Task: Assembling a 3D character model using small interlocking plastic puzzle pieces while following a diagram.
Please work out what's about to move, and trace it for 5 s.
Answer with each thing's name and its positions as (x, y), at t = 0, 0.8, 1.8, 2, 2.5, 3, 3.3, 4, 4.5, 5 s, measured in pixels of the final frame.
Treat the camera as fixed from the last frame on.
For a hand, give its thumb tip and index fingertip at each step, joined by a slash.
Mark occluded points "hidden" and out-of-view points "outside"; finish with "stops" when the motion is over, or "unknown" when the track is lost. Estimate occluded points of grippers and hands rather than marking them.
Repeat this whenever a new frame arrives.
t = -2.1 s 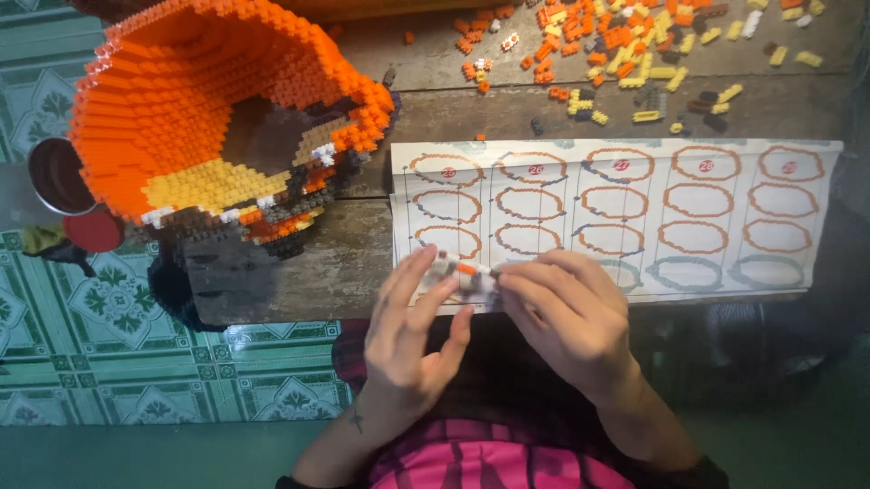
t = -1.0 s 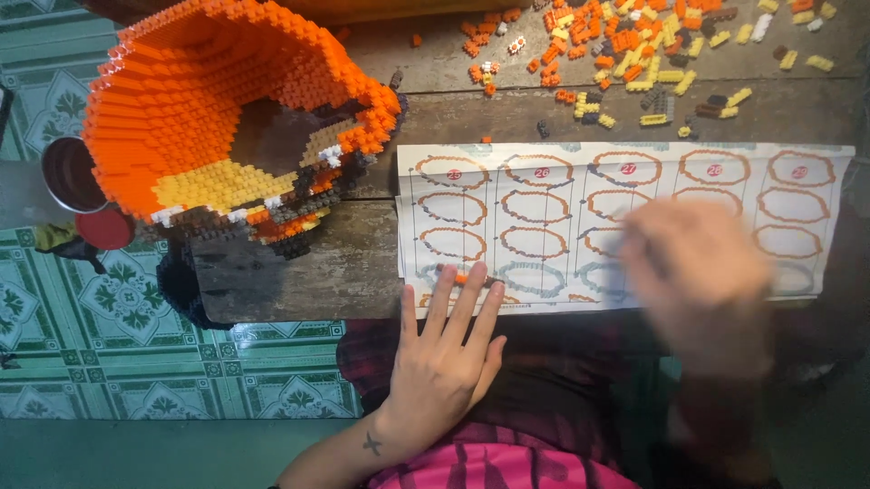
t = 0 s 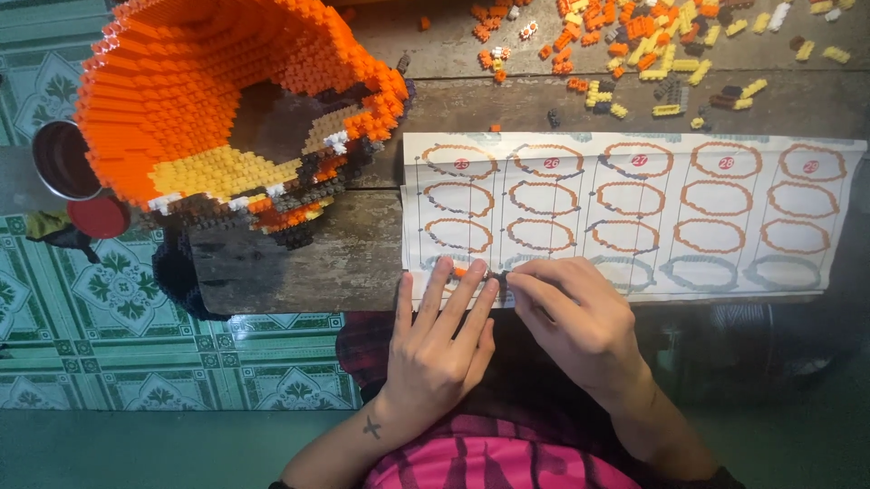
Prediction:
small black brick: (553, 118) (553, 118) (553, 118) (553, 118) (553, 118) (553, 118) (553, 118) (550, 119) (540, 192) (530, 263)
right hand: (517, 280)/(516, 282) (518, 277)/(512, 277) (515, 290)/(507, 279) (516, 286)/(515, 279) (514, 280)/(514, 279) (516, 277)/(512, 280) (516, 287)/(508, 281) (548, 129)/(562, 119) (541, 247)/(547, 242) (546, 273)/(541, 270)

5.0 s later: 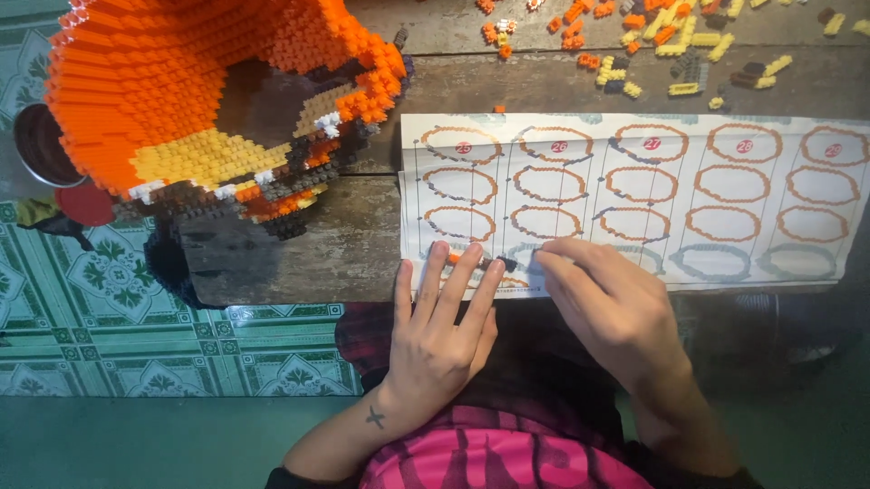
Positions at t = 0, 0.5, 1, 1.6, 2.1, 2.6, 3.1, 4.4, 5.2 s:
small black brick: (536, 254) (516, 262) (515, 263) (512, 266) hidden hidden hidden hidden hidden
right hand: (552, 263)/(547, 261) (526, 263)/(528, 265) (528, 265)/(527, 264) (529, 274)/(529, 273) (530, 278)/(526, 272) outside outside outside outside

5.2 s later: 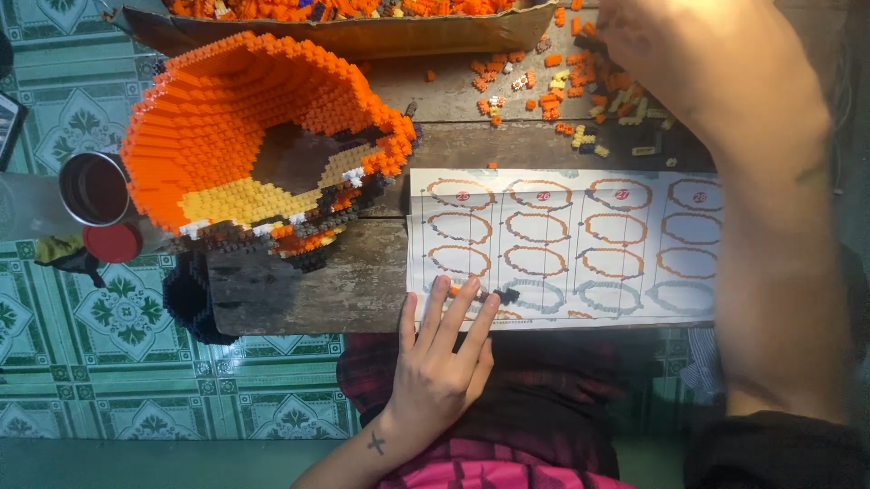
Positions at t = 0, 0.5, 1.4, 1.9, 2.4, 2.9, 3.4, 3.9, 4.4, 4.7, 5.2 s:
strip of joined orange, white and black bricks: (470, 293) (471, 294) (470, 294) (472, 293) (472, 294) (471, 293) (471, 293) (470, 294) (471, 293) (479, 294) (481, 336)
flat black brick: hidden (586, 255) (597, 247) (550, 278) (551, 277) (554, 278) (554, 266) stops
left hand: (480, 337)/(497, 302) (483, 335)/(496, 303) (487, 337)/(512, 302) (488, 336)/(515, 298) (486, 331)/(506, 299) (483, 331)/(502, 299) (486, 329)/(502, 299) (488, 329)/(502, 298) (486, 327)/(501, 300) (488, 354)/(466, 324) (503, 336)/(502, 318)
right hand: (646, 32)/(644, 38) (596, 273)/(601, 256) (604, 255)/(610, 242) (562, 286)/(559, 283) (561, 285)/(562, 281) (551, 292)/(562, 263) (522, 298)/(523, 282) (524, 299)/(513, 288) (513, 306)/(512, 290) (520, 305)/(521, 298) (516, 331)/(514, 321)

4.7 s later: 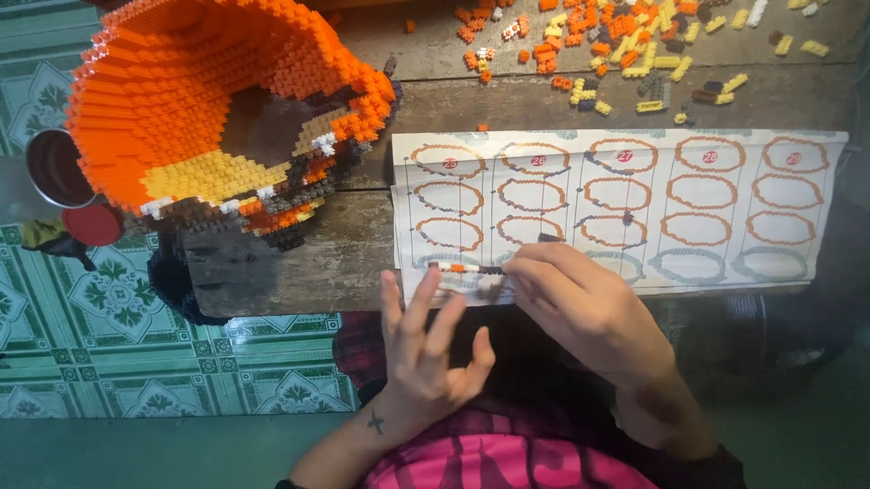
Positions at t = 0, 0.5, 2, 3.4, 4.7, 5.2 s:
strip of joined orange, white and black bricks: (469, 270) (471, 314) (475, 318) (444, 270) stops
left hand: (482, 331)/(456, 301) (495, 313)/(493, 295) (492, 314)/(493, 304) (472, 284)/(461, 274) (470, 281)/(467, 284) (470, 280)/(466, 281)
right hand: (513, 281)/(513, 273) (509, 308)/(506, 298) (512, 324)/(517, 318) (526, 259)/(528, 261) (497, 273)/(487, 275) (503, 277)/(488, 277)

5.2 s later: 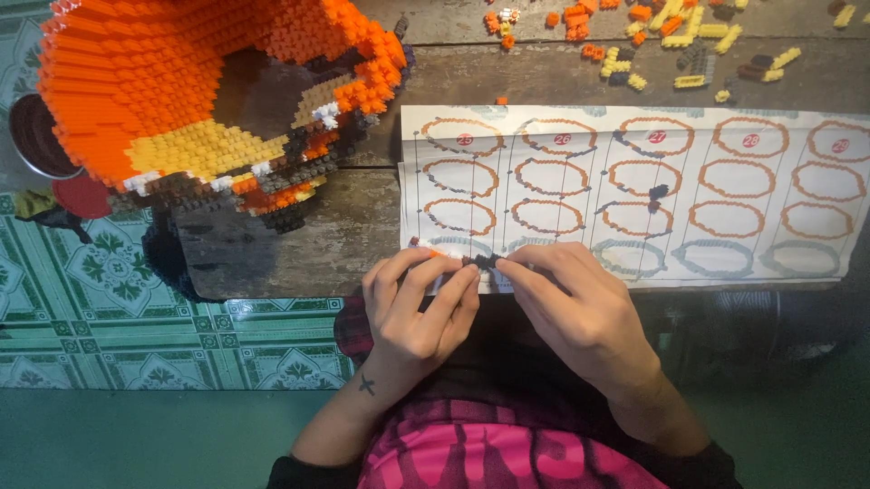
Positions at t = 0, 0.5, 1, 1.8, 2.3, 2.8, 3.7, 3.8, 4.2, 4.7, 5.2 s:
strip of joined orange, white and black bricks: (455, 257) (465, 254) (484, 247) (474, 257) (468, 259) (471, 255) stops
tiny dark brown brick: (654, 205) (653, 200) (689, 181) (682, 186) stops
left hand: (478, 269)/(474, 270) (471, 272)/(479, 266) (487, 270)/(496, 259) (477, 285)/(489, 269) (469, 283)/(484, 271) (473, 281)/(488, 264) (498, 284)/(512, 262) stops
right hand: (513, 267)/(497, 268) (649, 205)/(656, 190) (680, 191)/(693, 169) outside outside (599, 237)/(595, 227) (528, 270)/(532, 270) (527, 268)/(532, 269) (526, 264)/(527, 264) (528, 266)/(530, 268) (533, 274)/(530, 264)

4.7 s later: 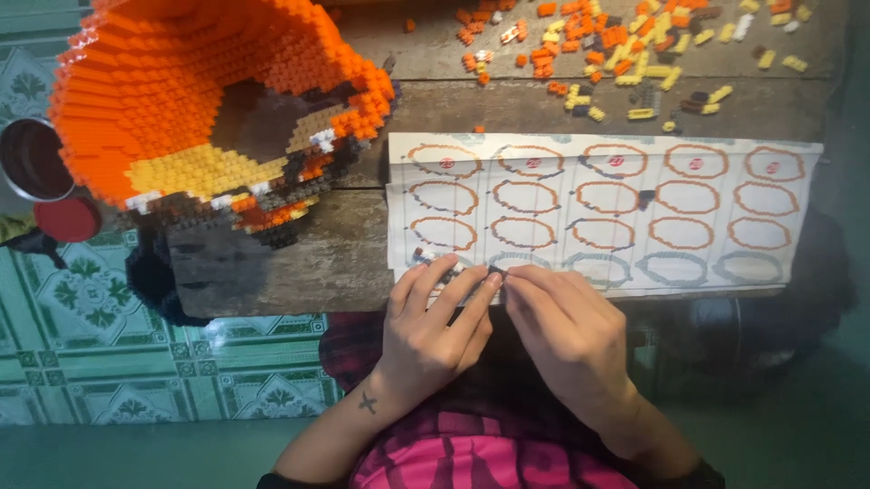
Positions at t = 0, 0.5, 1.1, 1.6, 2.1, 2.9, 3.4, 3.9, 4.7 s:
left hand: (481, 300)/(496, 278) (482, 300)/(495, 277) (491, 309)/(515, 283) (489, 309)/(505, 283) (484, 311)/(496, 284) (483, 306)/(500, 283) (486, 305)/(502, 283) (485, 305)/(502, 284) (467, 323)/(484, 309)
right hand: (509, 280)/(512, 282) (515, 289)/(511, 279) outside outside (564, 233)/(561, 228) (515, 279)/(514, 279) (516, 280)/(511, 277) (516, 283)/(506, 283) (626, 209)/(638, 206)

